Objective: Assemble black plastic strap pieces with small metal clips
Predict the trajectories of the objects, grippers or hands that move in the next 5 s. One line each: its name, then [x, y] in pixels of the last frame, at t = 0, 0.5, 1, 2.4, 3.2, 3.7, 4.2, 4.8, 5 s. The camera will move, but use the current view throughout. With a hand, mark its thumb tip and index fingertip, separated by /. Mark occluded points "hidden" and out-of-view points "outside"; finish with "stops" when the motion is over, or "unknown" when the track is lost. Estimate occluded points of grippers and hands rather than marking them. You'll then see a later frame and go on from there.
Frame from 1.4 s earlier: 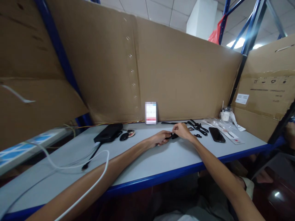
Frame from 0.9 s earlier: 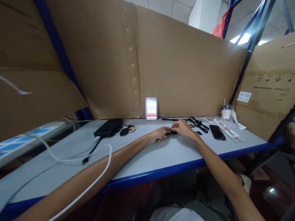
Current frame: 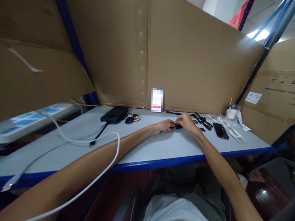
black plastic strap: [178, 126] [178, 127] [178, 126] [177, 126] [178, 123] [176, 117] [176, 119] stops
left hand: [176, 127]/[174, 127] [176, 127]/[175, 128] [176, 128]/[174, 128] [177, 127]/[175, 128] [176, 123]/[176, 125] [173, 118]/[174, 116] [176, 120]/[176, 119] stops
right hand: [179, 122]/[175, 123] [175, 123]/[176, 124] [176, 121]/[177, 123] [178, 120]/[179, 125] [183, 113]/[183, 119] [183, 111]/[181, 117] [177, 115]/[176, 121] stops

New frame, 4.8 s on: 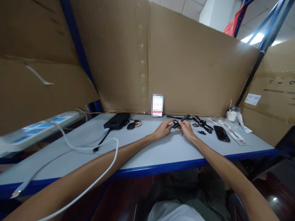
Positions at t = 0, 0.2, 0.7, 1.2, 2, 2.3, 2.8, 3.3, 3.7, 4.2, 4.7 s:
left hand: [176, 124]/[177, 123] [177, 125]/[177, 124] [177, 124]/[174, 130] [175, 120]/[174, 130] [175, 121]/[175, 129] [175, 121]/[175, 129] [177, 124]/[173, 129] stops
right hand: [177, 120]/[178, 125] [178, 120]/[178, 125] [178, 120]/[179, 125] [178, 120]/[178, 125] [177, 120]/[179, 126] [178, 120]/[179, 126] [179, 118]/[180, 125] [177, 125]/[178, 126] [177, 125]/[178, 127] [177, 125]/[178, 127] [179, 127]/[179, 125]

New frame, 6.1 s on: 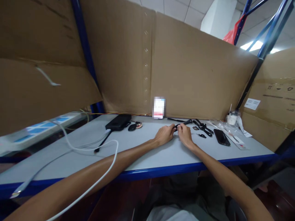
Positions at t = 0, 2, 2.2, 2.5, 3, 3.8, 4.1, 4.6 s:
black plastic strap: [177, 128] [207, 128] hidden hidden hidden hidden hidden hidden
black plastic strap: [179, 120] [179, 120] [179, 120] [178, 121] [176, 128] [170, 125] [172, 125] [177, 125]
small black plastic piece: [202, 136] [202, 136] [202, 136] [202, 136] [202, 136] [202, 136] [197, 134] [184, 130]
left hand: [175, 129]/[174, 131] [175, 130]/[176, 133] [175, 130]/[176, 132] [175, 129]/[176, 132] [178, 127]/[179, 123] [177, 127]/[174, 130] stops
right hand: [179, 126]/[177, 130] [204, 124]/[203, 124] [187, 123]/[186, 123] [185, 125]/[184, 124] [189, 130]/[189, 128] [197, 126]/[196, 125] [196, 137]/[196, 135] [196, 130]/[194, 130]

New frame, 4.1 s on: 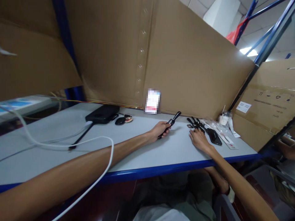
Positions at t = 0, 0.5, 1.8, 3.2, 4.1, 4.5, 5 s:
small square metal clip: [189, 126] [189, 126] [189, 126] [188, 128] [189, 130] [190, 129] [182, 125]
small black plastic piece: [192, 133] [180, 127] [180, 127] [180, 127] [180, 127] [180, 127] hidden
right hand: [190, 135]/[190, 133] [191, 128]/[188, 129] [184, 127]/[183, 126] [187, 127]/[186, 124] [186, 131]/[184, 126] [186, 130]/[188, 129] [175, 123]/[178, 123]

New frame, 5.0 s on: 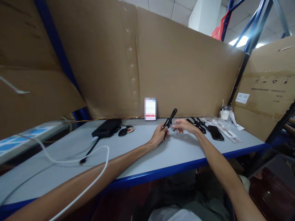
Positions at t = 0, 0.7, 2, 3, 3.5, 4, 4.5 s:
small square metal clip: [174, 126] [177, 126] [172, 124] [172, 124] [171, 124] [168, 125] [170, 128]
small black plastic piece: hidden hidden hidden hidden hidden [178, 129] [177, 122]
right hand: [173, 125]/[176, 125] [174, 124]/[176, 124] [172, 127]/[175, 125] [170, 125]/[175, 126] [170, 124]/[174, 126] [177, 131]/[182, 130] [176, 121]/[178, 121]

